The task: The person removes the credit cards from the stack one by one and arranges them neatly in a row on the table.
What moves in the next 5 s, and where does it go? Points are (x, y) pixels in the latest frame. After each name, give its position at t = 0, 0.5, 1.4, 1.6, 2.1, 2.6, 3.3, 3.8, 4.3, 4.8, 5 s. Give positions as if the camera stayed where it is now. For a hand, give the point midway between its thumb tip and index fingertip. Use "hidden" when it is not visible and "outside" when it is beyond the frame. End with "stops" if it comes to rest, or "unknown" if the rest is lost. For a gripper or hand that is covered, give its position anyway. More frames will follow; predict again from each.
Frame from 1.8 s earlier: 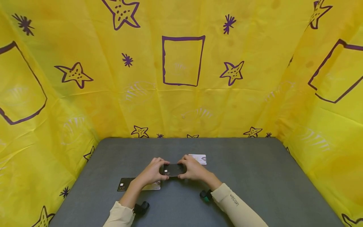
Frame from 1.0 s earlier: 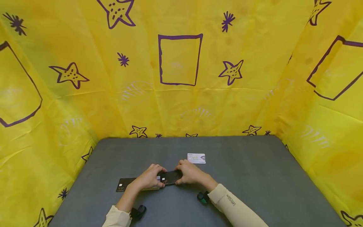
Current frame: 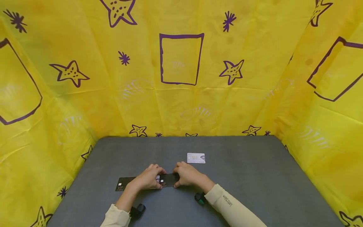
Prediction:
left hand: (161, 183) (160, 184) (169, 167) (174, 163) (183, 160) (187, 158) stops
right hand: (171, 182) (171, 183) (179, 170) (183, 166) (191, 160) (195, 159) stops

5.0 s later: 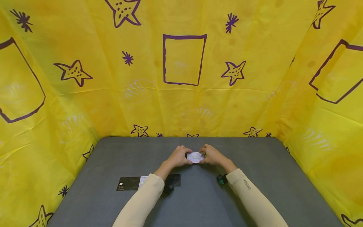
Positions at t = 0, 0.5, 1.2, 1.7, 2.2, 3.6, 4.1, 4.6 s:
white credit card with diamond picture: (196, 157) (196, 156) (196, 158) (195, 159) (195, 161) (193, 174) (193, 176) (192, 178)
left hand: (191, 160) (190, 158) (190, 160) (189, 161) (188, 163) (185, 177) (185, 180) (184, 181)
right hand: (197, 160) (197, 158) (198, 161) (197, 162) (197, 164) (195, 177) (195, 179) (194, 181)

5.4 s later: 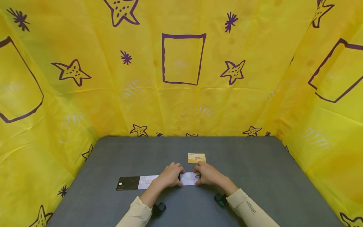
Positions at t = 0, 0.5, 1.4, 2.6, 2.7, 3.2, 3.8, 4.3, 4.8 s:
left hand: (181, 182) (182, 182) (185, 164) (190, 160) stops
right hand: (193, 181) (192, 181) (198, 165) (199, 161) stops

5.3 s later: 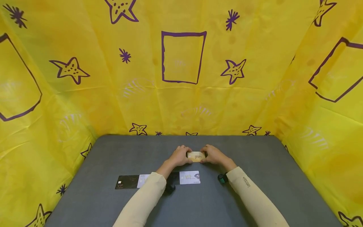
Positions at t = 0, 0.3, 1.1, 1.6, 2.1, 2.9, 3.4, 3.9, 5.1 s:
gold credit card: (196, 156) (196, 156) (195, 156) (195, 156) (196, 157) (199, 165) (204, 167) (206, 171) (208, 179)
left hand: (190, 158) (190, 157) (189, 157) (189, 157) (190, 159) (193, 167) (196, 170) (197, 174) (200, 182)
right hand: (199, 159) (199, 159) (197, 158) (197, 158) (199, 159) (202, 167) (207, 170) (210, 173) (211, 182)

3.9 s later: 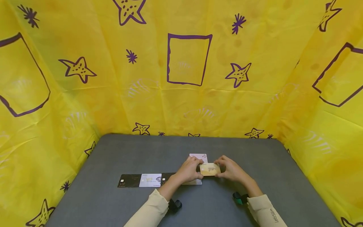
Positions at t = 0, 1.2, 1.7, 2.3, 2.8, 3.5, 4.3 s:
gold credit card: (210, 169) (211, 177) stops
left hand: (201, 172) (203, 180) (203, 181) (203, 181) (202, 180) (196, 164) (192, 159)
right hand: (213, 172) (215, 180) (215, 181) (214, 181) (213, 179) (210, 163) (202, 160)

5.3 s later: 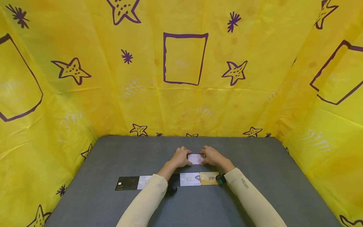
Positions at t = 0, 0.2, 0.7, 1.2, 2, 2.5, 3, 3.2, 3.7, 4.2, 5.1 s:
pale pink credit card: (196, 159) (197, 159) (196, 159) (196, 159) (197, 158) (197, 158) (198, 158) (199, 158) (200, 157) (203, 158) (210, 162)
left hand: (191, 160) (191, 160) (190, 161) (190, 161) (191, 160) (191, 160) (191, 160) (192, 160) (194, 160) (197, 160) (203, 164)
right hand: (198, 161) (198, 162) (198, 162) (198, 162) (198, 160) (199, 160) (199, 160) (200, 160) (202, 160) (205, 160) (213, 164)

